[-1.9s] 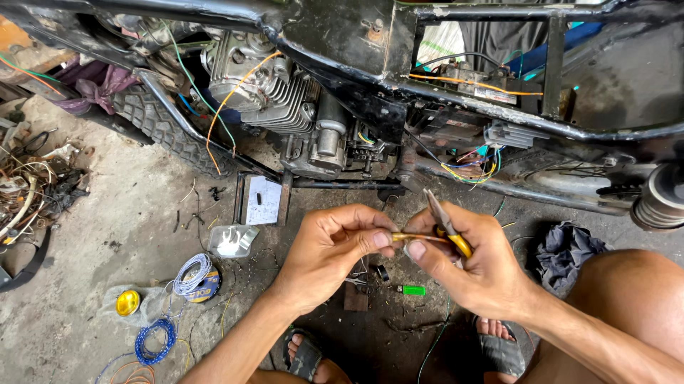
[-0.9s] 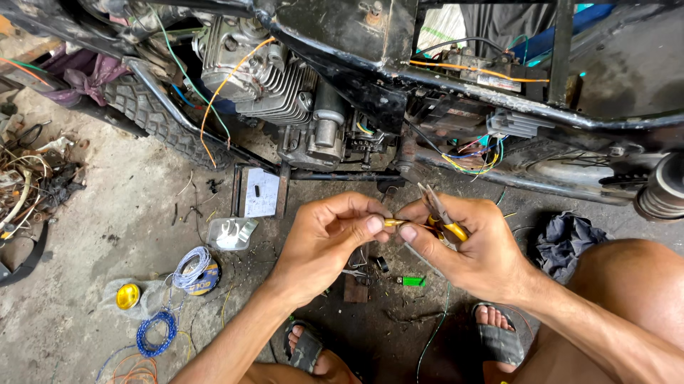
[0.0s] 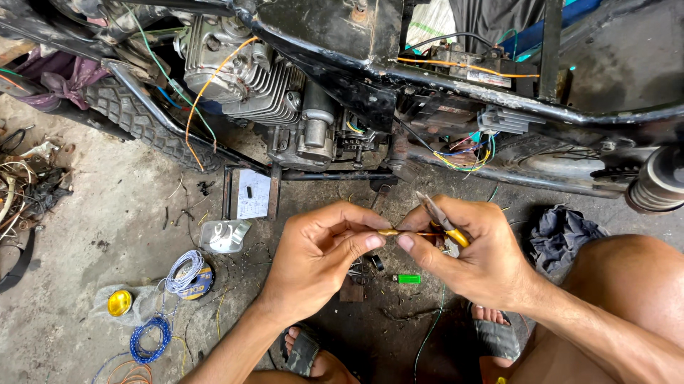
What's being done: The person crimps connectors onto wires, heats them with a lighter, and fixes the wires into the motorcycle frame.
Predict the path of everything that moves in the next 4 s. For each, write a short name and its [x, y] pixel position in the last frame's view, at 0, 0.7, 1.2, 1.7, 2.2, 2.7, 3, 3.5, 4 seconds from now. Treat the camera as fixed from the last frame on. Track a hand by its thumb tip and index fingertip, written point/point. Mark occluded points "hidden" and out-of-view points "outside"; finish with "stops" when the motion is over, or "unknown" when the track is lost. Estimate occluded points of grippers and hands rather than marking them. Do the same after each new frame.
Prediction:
yellow-handled pliers: [447, 225] [381, 317] outside stops
green lighter: [407, 278] [407, 278] [407, 278] [390, 262] [348, 277] [339, 264] [342, 264] [350, 264] [370, 264]
short orange wire with connectors: [411, 233] [330, 297] [278, 282] [262, 341] [290, 256] [295, 265] stops
left hand: [384, 239]/[386, 228] [304, 213]/[321, 191] [284, 231]/[292, 208] [285, 240]/[285, 202] [288, 258]/[288, 224] [294, 265]/[293, 228] [298, 265]/[294, 222] [306, 267]/[298, 225] [313, 266]/[300, 210]
right hand: [402, 238]/[408, 243] [394, 257]/[381, 253] [412, 275]/[409, 266] [396, 264]/[387, 263] [360, 247]/[354, 279] [356, 236]/[344, 260] [359, 234]/[346, 263] [369, 236]/[349, 266] [337, 248]/[341, 241]

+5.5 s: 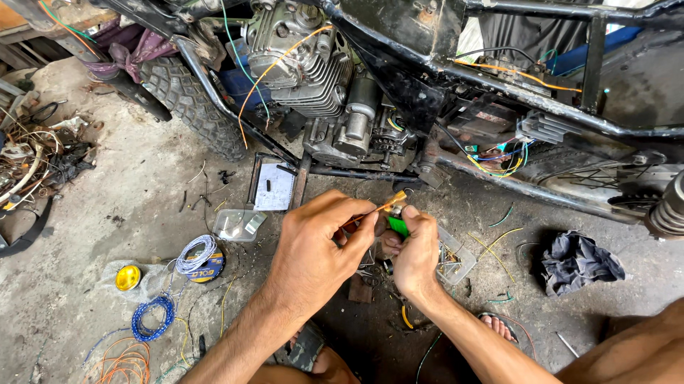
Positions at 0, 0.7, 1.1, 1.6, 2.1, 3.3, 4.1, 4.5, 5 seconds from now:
green lighter: [398, 224] [424, 199] [402, 225] [399, 224] [398, 226] [428, 207] [395, 219] [402, 218] [399, 213]
short orange wire with connectors: [374, 211] [370, 209] [382, 213] [333, 307] [376, 215] [359, 218] [370, 212] stops
right hand: [410, 209]/[384, 232] [412, 194]/[388, 188] [416, 212]/[387, 236] [411, 214]/[380, 231] [412, 218]/[384, 238] [388, 204]/[384, 205] [409, 207]/[388, 231] [413, 208]/[386, 229] [417, 202]/[387, 224]

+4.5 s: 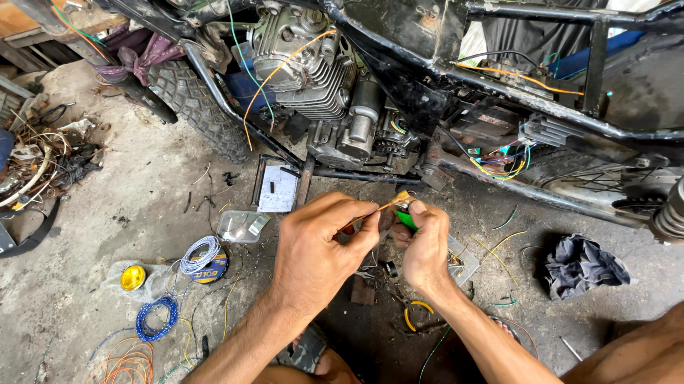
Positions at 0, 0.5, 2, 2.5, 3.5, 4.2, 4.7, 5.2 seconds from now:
green lighter: [405, 218] [402, 213] [394, 268] [380, 277] [461, 202] [411, 223] stops
short orange wire with connectors: [379, 209] [378, 211] [348, 298] [336, 304] [346, 324] [359, 210] [360, 212] [363, 228]
left hand: [378, 211]/[380, 211] [380, 213]/[383, 212] [380, 206]/[369, 191] [372, 196]/[387, 195] [388, 211]/[401, 219] [391, 219]/[396, 231] [388, 220]/[397, 221] [384, 220]/[377, 229]
right hand: [417, 208]/[389, 229] [421, 202]/[390, 223] [367, 247]/[361, 241] [356, 260]/[352, 245] [412, 192]/[408, 187] [417, 213]/[420, 226] [420, 215]/[416, 234] [427, 216]/[427, 244]

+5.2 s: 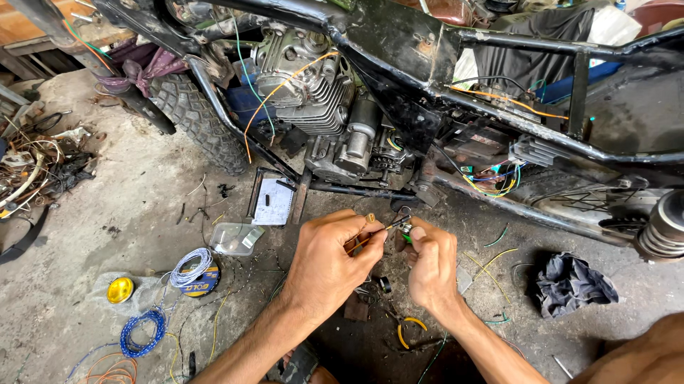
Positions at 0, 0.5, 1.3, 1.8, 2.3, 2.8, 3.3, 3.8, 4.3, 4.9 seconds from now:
green lighter: [407, 236] [409, 229] [440, 228] [452, 230] [453, 224] [405, 245] [407, 248] [403, 244] [438, 231] [437, 217]
short orange wire with connectors: [361, 241] [358, 231] [349, 216] [351, 217] [344, 216] [356, 231] [356, 234] [363, 238] [367, 236] [369, 230]
left hand: [382, 233]/[375, 242] [386, 232]/[394, 235] [376, 225]/[385, 235] [376, 230]/[386, 239] [372, 227]/[382, 235] [385, 227]/[383, 242] [383, 228]/[385, 238] [386, 232]/[388, 234] stops
right hand: [423, 230]/[423, 258] [429, 225]/[401, 241] [424, 226]/[401, 223] [404, 228]/[402, 220] [422, 218]/[404, 209] [413, 234]/[401, 252] [413, 236]/[401, 253] [411, 235]/[420, 251] [411, 226]/[395, 240] [395, 211]/[395, 227]

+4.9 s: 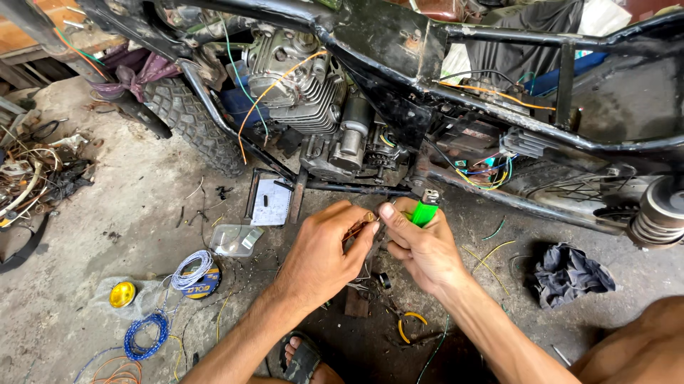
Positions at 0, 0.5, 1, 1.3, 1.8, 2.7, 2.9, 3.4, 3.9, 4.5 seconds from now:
green lighter: [424, 211] [351, 269] [376, 237] [393, 197] [372, 158] [352, 137] [368, 112] [392, 154] [392, 153] [386, 156]
short orange wire with connectors: [358, 226] [324, 239] [311, 208] [339, 193] [292, 314] [317, 110] [345, 144] [347, 156] [385, 192] [345, 158]
left hand: [372, 225]/[377, 226] [312, 175]/[318, 184] [248, 147]/[275, 145] [336, 188]/[346, 195] [332, 207]/[344, 216] [302, 73]/[338, 57] [318, 74]/[348, 69] [342, 162]/[337, 148] [343, 162]/[340, 145] [349, 163]/[348, 141]
right hand: [383, 207]/[384, 222] [317, 275]/[344, 291] [351, 227]/[341, 246] [336, 201]/[338, 165] [357, 169]/[375, 178] [309, 135]/[322, 171] [333, 109]/[340, 144] [360, 162]/[357, 181] [354, 172]/[343, 167] [355, 170]/[345, 180]

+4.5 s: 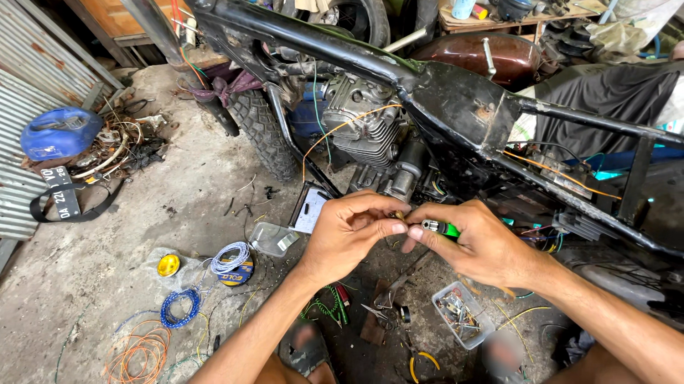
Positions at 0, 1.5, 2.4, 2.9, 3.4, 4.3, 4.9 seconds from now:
green lighter: [441, 227] [432, 227] [460, 194] [359, 110] [343, 86] [347, 93] [350, 92]
short orange wire with connectors: [404, 219] [406, 280] [367, 284] [298, 160] [298, 128] [305, 123] [307, 121]
left hand: [406, 223]/[408, 203] [406, 221]/[402, 202] [340, 168]/[345, 154] [258, 83]/[255, 79] [260, 62]/[264, 52] [270, 72]/[275, 63] [268, 80]/[275, 65]
right hand: [411, 233]/[400, 239] [406, 229]/[398, 227] [415, 184]/[411, 182] [365, 109]/[337, 96] [325, 74]/[319, 69] [326, 75]/[326, 74] [329, 73]/[329, 72]

